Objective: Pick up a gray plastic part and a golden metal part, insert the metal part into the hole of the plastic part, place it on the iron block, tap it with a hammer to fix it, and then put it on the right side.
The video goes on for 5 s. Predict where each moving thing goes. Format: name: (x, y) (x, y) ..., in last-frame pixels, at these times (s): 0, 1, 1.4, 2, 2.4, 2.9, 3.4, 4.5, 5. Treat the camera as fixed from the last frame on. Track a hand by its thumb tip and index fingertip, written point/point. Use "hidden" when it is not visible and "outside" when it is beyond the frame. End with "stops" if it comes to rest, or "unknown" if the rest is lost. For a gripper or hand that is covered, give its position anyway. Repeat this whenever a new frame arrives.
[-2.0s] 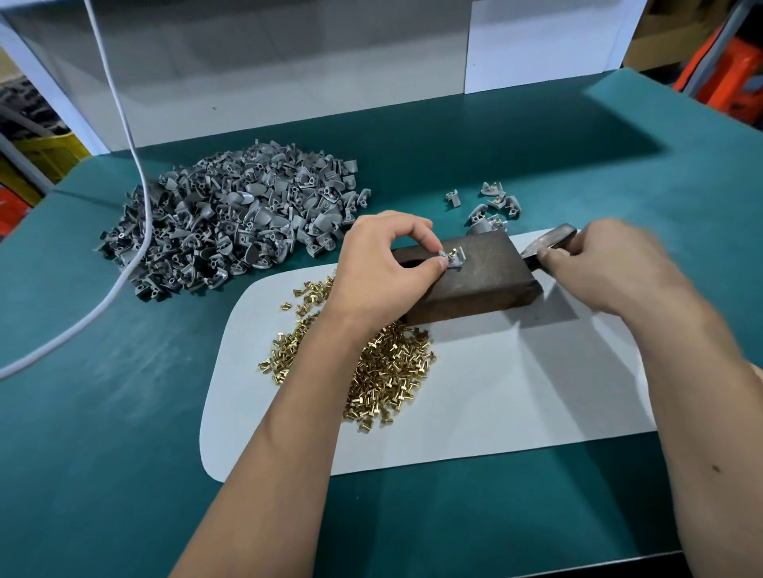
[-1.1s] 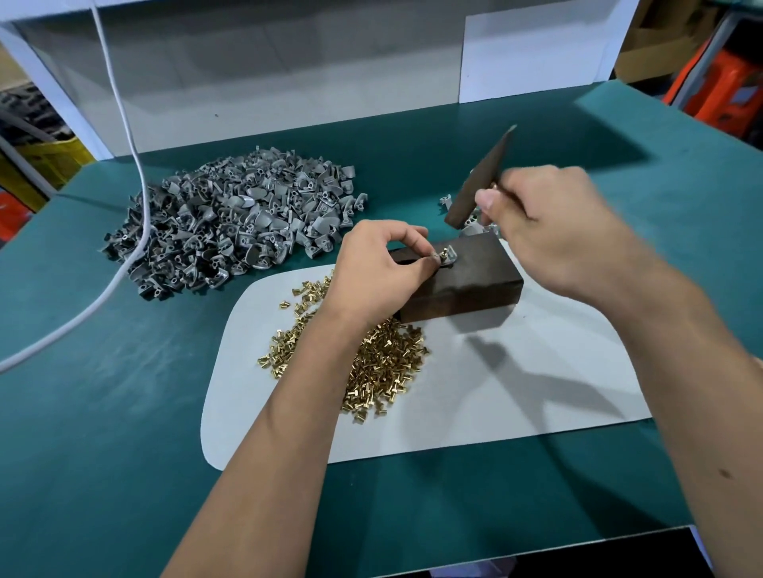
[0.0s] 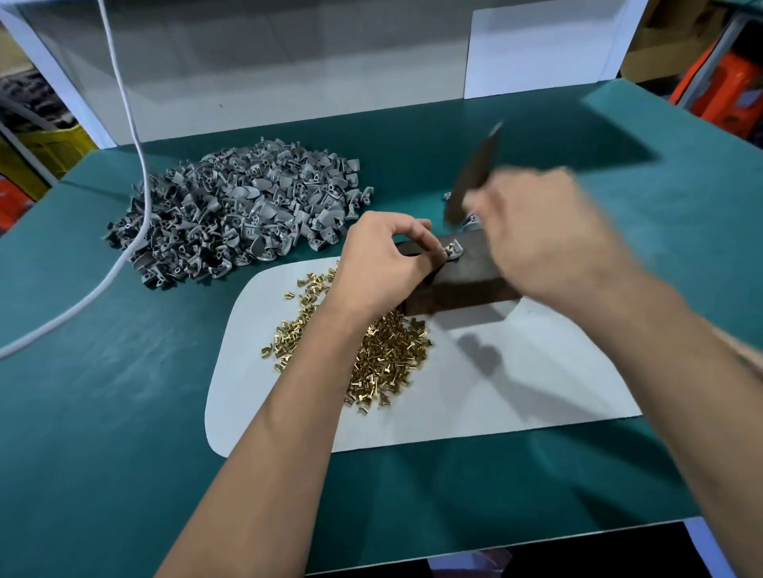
hammer with wooden handle: (473, 176) (469, 202) (467, 197) (468, 202) (545, 214) (590, 267) (642, 328) (547, 219) (469, 196)
gray plastic part with golden rivet: (453, 250) (451, 252) (452, 251) (450, 253) (447, 244) (444, 237) (451, 238) (441, 244) (448, 242)
left hand: (439, 259)/(440, 253) (439, 258)/(440, 251) (443, 259)/(438, 253) (443, 256)/(437, 253) (434, 251)/(440, 255) (431, 241)/(435, 243) (445, 232)/(440, 243) (436, 240)/(437, 238) (436, 247)/(421, 227)
right hand: (468, 187)/(484, 213) (467, 218)/(482, 238) (471, 205)/(495, 231) (468, 216)/(489, 238) (570, 243)/(573, 249) (457, 224)/(452, 223) (451, 249)/(448, 233) (562, 241)/(581, 246) (473, 215)/(492, 235)

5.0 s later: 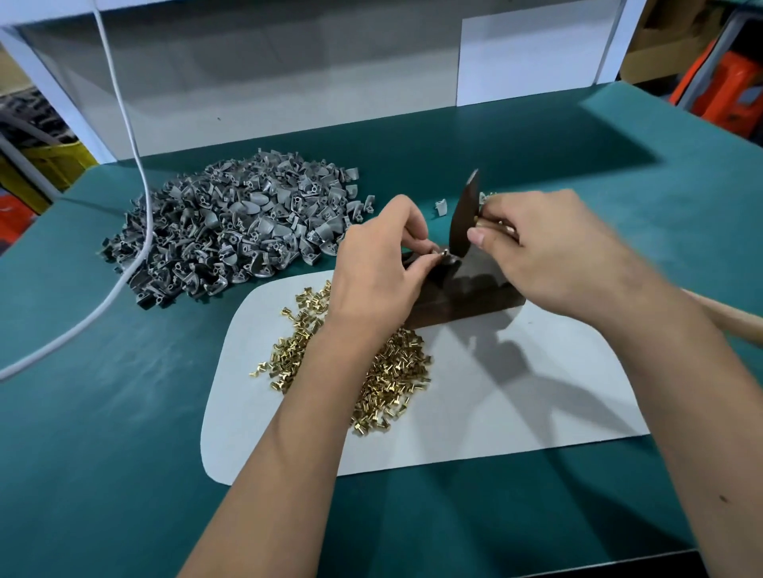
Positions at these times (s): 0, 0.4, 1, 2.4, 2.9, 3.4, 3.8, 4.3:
hammer with wooden handle: (465, 214) (473, 218) (474, 204) (463, 205) (467, 180) (455, 205) (473, 202) (545, 244)
left hand: (435, 259)/(419, 240) (431, 251)/(433, 248) (432, 254)/(438, 249) (428, 256)/(432, 248) (429, 260)/(422, 261) stops
right hand: (472, 227)/(492, 247) (481, 232)/(504, 258) (483, 217)/(513, 247) (475, 219)/(494, 239) (469, 197)/(489, 227) (466, 208)/(488, 229) (478, 218)/(501, 236) (575, 268)/(563, 250)

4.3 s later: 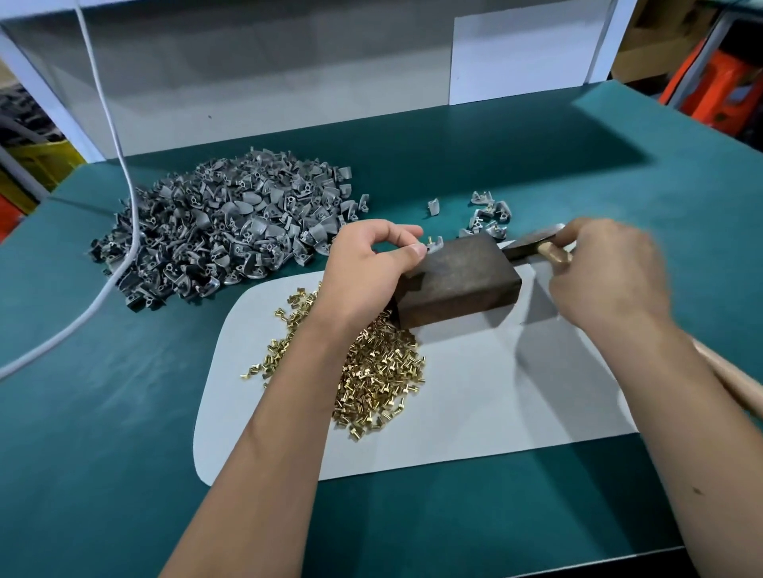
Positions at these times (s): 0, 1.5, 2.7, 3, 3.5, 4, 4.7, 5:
hammer with wooden handle: (539, 244) (609, 332) stops
gray plastic part: hidden (310, 235) (382, 217) (405, 211) (425, 220) (423, 226) (431, 233) (429, 234)
golden metal rivet: hidden hidden hidden (468, 209) (440, 224) (432, 226) (436, 236) (435, 237)
left hand: (417, 253)/(417, 261) (303, 238)/(301, 234) (381, 212)/(380, 200) (406, 222)/(401, 201) (422, 238)/(421, 205) (413, 235)/(419, 210) (424, 243)/(426, 219) (421, 245)/(423, 220)
right hand: (568, 267)/(556, 249) (324, 371)/(308, 345) (489, 209)/(489, 213) (472, 204)/(470, 213) (449, 222)/(462, 203) (443, 226)/(463, 210) (444, 229)/(466, 215) (442, 231)/(464, 218)

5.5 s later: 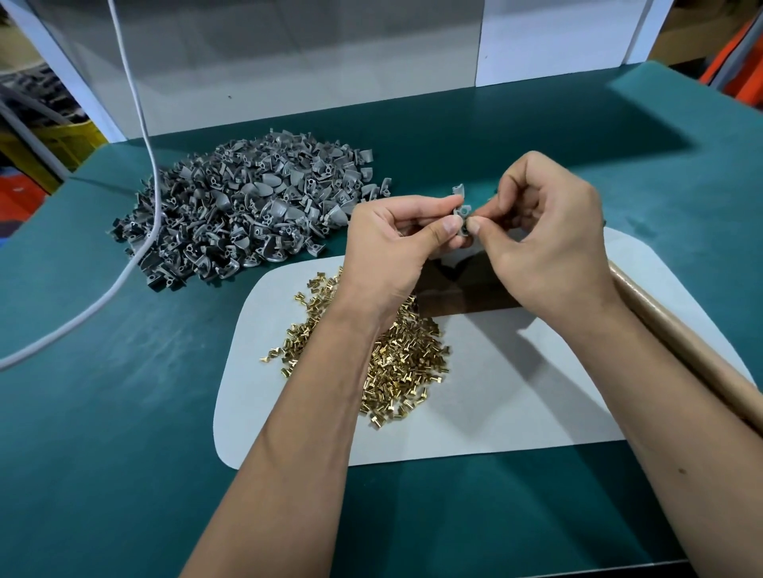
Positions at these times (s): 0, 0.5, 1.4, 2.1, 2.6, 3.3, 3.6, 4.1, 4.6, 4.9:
hammer with wooden handle: (662, 319) (662, 319) (662, 319) (662, 319) (662, 319) (662, 319) (662, 319) (662, 319) (598, 256) (579, 237)
gray plastic part: (463, 219) (453, 212) (463, 201) (468, 216) (458, 216) (461, 208) (458, 206) (462, 226) (478, 248) (477, 249)
golden metal rivet: (467, 223) (460, 215) (469, 203) (472, 218) (465, 217) (470, 208) (466, 211) (467, 227) (478, 244) (477, 245)
left hand: (454, 230)/(455, 204) (440, 223)/(446, 206) (457, 217)/(460, 204) (455, 225)/(464, 223) (450, 224)/(456, 224) (456, 224)/(451, 190) (458, 228)/(455, 198) (458, 248)/(457, 218) (462, 250)/(463, 247) (467, 249)/(463, 244)
right hand: (477, 217)/(505, 208) (471, 213)/(468, 200) (483, 198)/(475, 204) (482, 215)/(473, 217) (479, 215)/(468, 212) (478, 209)/(474, 209) (476, 208)/(470, 210) (476, 223)/(474, 226) (505, 209)/(504, 210) (563, 260)/(602, 261)

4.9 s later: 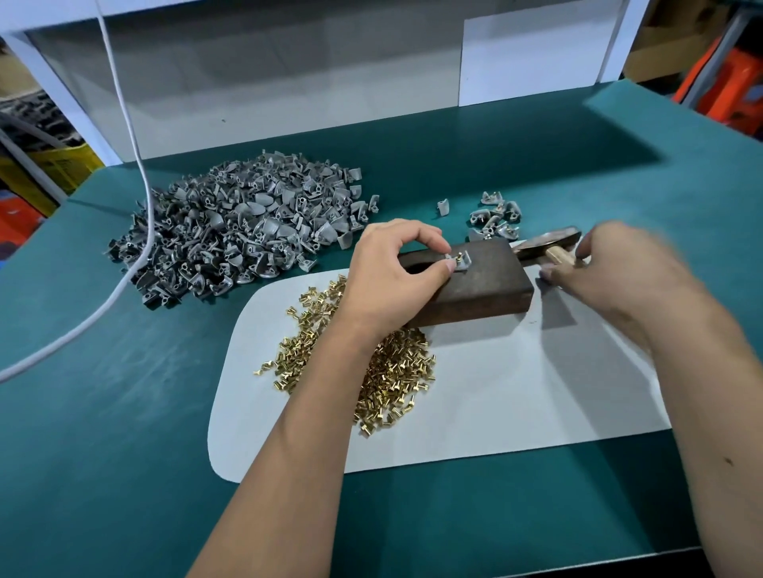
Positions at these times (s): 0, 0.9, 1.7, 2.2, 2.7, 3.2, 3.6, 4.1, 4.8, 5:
hammer with wooden handle: (552, 248) (519, 152) (485, 216) (499, 161) (479, 216) (512, 136) (522, 203) (578, 285) stops
gray plastic part: (459, 261) (464, 261) (457, 264) (463, 262) (462, 267) (463, 261) (459, 261) (450, 247) (459, 210) hidden
left hand: (450, 262)/(446, 257) (455, 269)/(452, 261) (454, 271)/(451, 264) (455, 271)/(450, 262) (453, 271)/(448, 263) (455, 271)/(450, 262) (447, 260)/(453, 259) (437, 250)/(442, 253) (420, 227)/(422, 236) (380, 220)/(387, 237)
right hand: (543, 270)/(580, 269) (511, 164)/(527, 208) (480, 229)/(512, 258) (494, 180)/(518, 211) (479, 233)/(501, 255) (483, 174)/(496, 195) (534, 223)/(560, 249) (547, 232)/(530, 215) (443, 221)/(467, 219) (461, 209)/(493, 200)

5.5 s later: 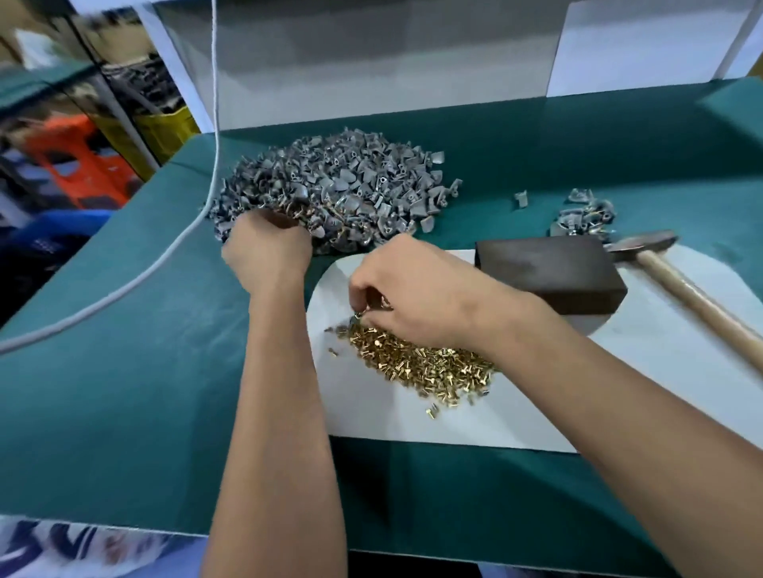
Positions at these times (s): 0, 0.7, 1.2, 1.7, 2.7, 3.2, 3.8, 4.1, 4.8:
gray plastic part: hidden hidden hidden hidden (472, 197) (507, 216) (528, 219) (534, 221) (536, 222)
left hand: (288, 242)/(297, 228) (336, 247)/(324, 238) (352, 234)/(339, 240) (284, 204)/(300, 219) (465, 194)/(475, 181) (493, 218)/(512, 193) (515, 225)/(526, 204) (522, 230)/(527, 207) (529, 236)/(536, 211)
right hand: (357, 316)/(357, 308) (354, 331)/(345, 340) (374, 309)/(370, 312) (333, 329)/(342, 334) (525, 226)/(523, 219) (552, 219)/(549, 199) (548, 219)/(545, 214) (550, 219)/(543, 219) (553, 229)/(554, 239)

